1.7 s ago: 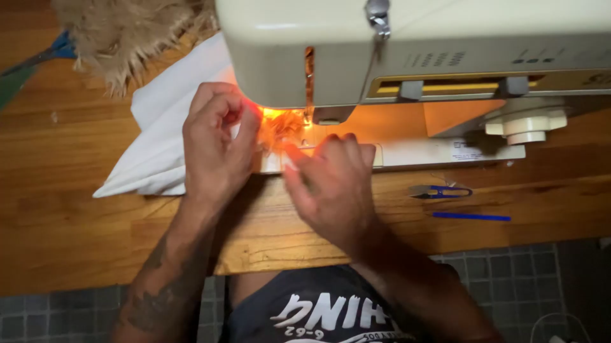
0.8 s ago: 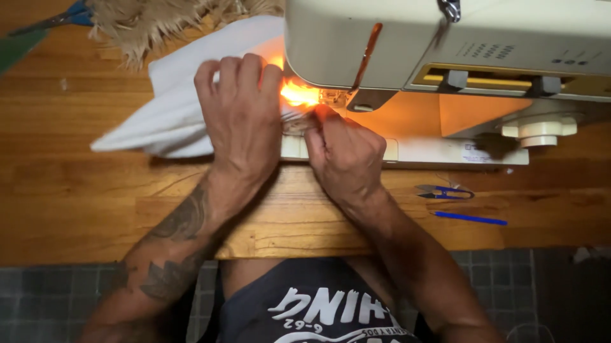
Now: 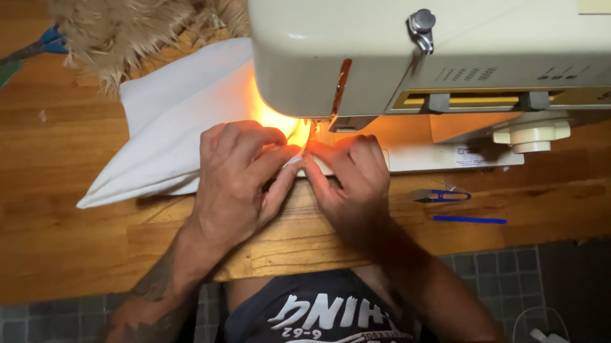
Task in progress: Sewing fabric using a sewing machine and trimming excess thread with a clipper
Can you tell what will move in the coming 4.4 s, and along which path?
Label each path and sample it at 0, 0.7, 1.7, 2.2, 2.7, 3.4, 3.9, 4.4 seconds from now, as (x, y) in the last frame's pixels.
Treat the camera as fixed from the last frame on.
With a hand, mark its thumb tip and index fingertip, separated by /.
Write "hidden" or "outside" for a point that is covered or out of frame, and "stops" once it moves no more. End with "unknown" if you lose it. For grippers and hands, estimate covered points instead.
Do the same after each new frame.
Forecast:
white fabric piece with tan fur lining: (181, 129) (185, 126) (169, 112) (167, 107) (164, 106) (165, 99) (162, 93) (160, 91)
left hand: (299, 161)/(294, 154) (304, 163)/(300, 163) (268, 122)/(266, 127) (261, 129)/(274, 120) (255, 124)/(310, 90) (262, 108)/(298, 90) (269, 102)/(302, 80) (276, 95)/(304, 71)
right hand: (309, 151)/(311, 148) (320, 157)/(317, 159) (289, 194)/(313, 150) (279, 200)/(312, 147) (273, 199)/(311, 146) (271, 189)/(307, 137) (266, 190)/(304, 136) (268, 190)/(301, 138)

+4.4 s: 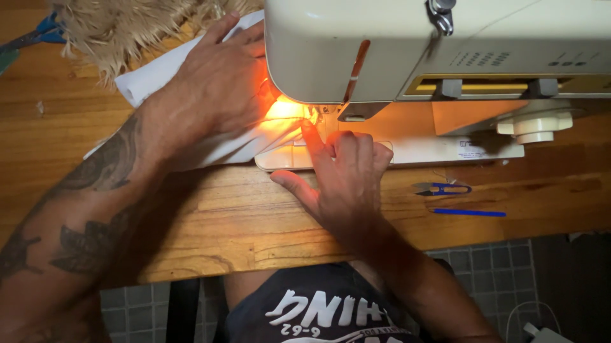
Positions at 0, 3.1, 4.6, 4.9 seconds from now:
white fabric piece with tan fur lining: (164, 76) (149, 108) (102, 142) (102, 138)
blue thread clipper: (442, 189) (442, 189) (259, 163) (273, 183)
left hand: (281, 83)/(308, 60) (266, 118)/(252, 101) (232, 156)/(226, 141) (223, 168)/(227, 150)
right hand: (272, 179)/(306, 127) outside (256, 176)/(278, 163) (266, 198)/(287, 176)

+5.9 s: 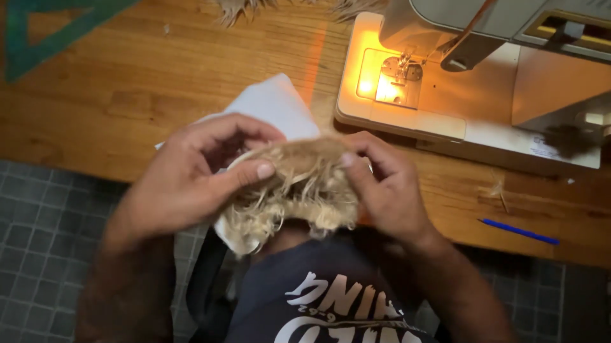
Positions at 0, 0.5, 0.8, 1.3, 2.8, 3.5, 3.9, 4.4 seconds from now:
white fabric piece with tan fur lining: (277, 167) (311, 173) (309, 183) (302, 175) (322, 170) (329, 150) (341, 121) (301, 150)
left hand: (269, 169)/(281, 151) (262, 162)/(266, 164) (283, 156)/(297, 156) (330, 208)/(333, 151) (296, 175)/(294, 120) (326, 155)/(331, 154) (239, 174)/(262, 129) (294, 277)/(287, 255)
right hand: (344, 157)/(328, 152) (411, 152)/(390, 142) (365, 178)/(363, 196) (324, 215)/(330, 168) (375, 147)/(381, 140) (363, 150)/(373, 105) (423, 179)/(433, 148) (402, 147)/(395, 135)

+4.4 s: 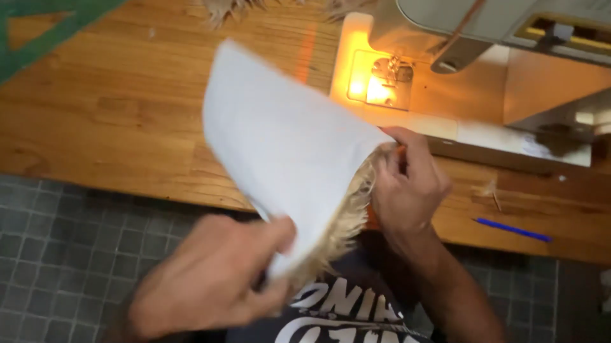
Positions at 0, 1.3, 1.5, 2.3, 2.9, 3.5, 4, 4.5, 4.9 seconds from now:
white fabric piece with tan fur lining: (291, 152) (323, 198) (318, 195) (318, 191) (310, 190) (318, 195) stops
small tuft of tan fur fibers: hidden hidden hidden hidden hidden hidden hidden (442, 150) (504, 183)
left hand: (287, 281)/(279, 260) (372, 184)/(381, 172) (370, 180)/(383, 168) (354, 178)/(361, 147) (358, 176)/(391, 131) (376, 165)/(377, 164) (358, 169)/(359, 175) (353, 169)/(355, 173) (355, 166)/(362, 167)
right hand: (393, 146)/(385, 134) (362, 201)/(377, 191) (376, 196)/(378, 192) (367, 196)/(383, 163) (388, 161)/(382, 159) (398, 155)/(387, 163) (405, 157)/(405, 139) (456, 154)/(451, 152) (502, 198)/(510, 176)

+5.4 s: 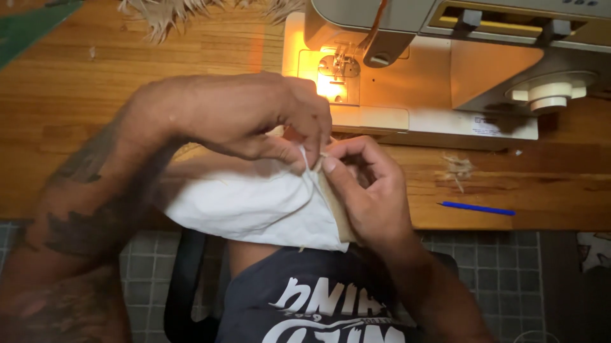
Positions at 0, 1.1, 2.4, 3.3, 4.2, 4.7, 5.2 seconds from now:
white fabric piece with tan fur lining: (258, 205) (268, 195) (259, 191) (259, 193) (271, 210) (272, 214) (263, 215)
left hand: (308, 170)/(309, 167) (326, 164)/(316, 156) (312, 169)/(312, 136) (322, 162)/(321, 151) (318, 190)/(307, 186) (318, 187)/(318, 193) (325, 188)/(313, 172)
right hand: (329, 161)/(330, 159) (325, 179)/(332, 167) (332, 179)/(339, 171) (328, 172)/(333, 165) (335, 183)/(331, 186) stops

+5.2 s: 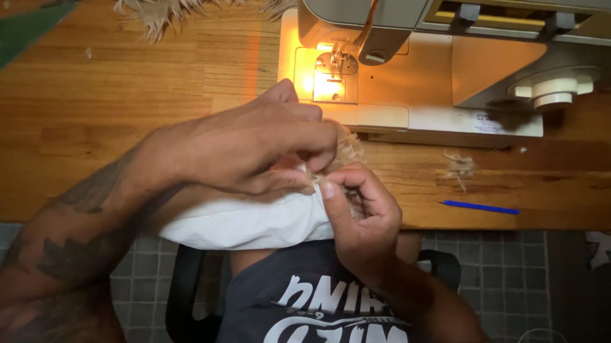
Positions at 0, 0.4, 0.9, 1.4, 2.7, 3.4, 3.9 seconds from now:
white fabric piece with tan fur lining: (256, 217) (258, 212) (253, 200) (251, 198) (240, 200) (241, 187) (246, 192)
left hand: (316, 191)/(306, 173) (309, 167)/(326, 158) (311, 156)/(332, 146) (316, 162)/(321, 149) (337, 94)/(306, 80) (249, 90)/(256, 93) (252, 81)/(260, 77)
right hand: (329, 185)/(326, 189) (320, 186)/(329, 175) (320, 178)/(330, 167) (322, 171)/(329, 166) (311, 140)/(316, 139) stops

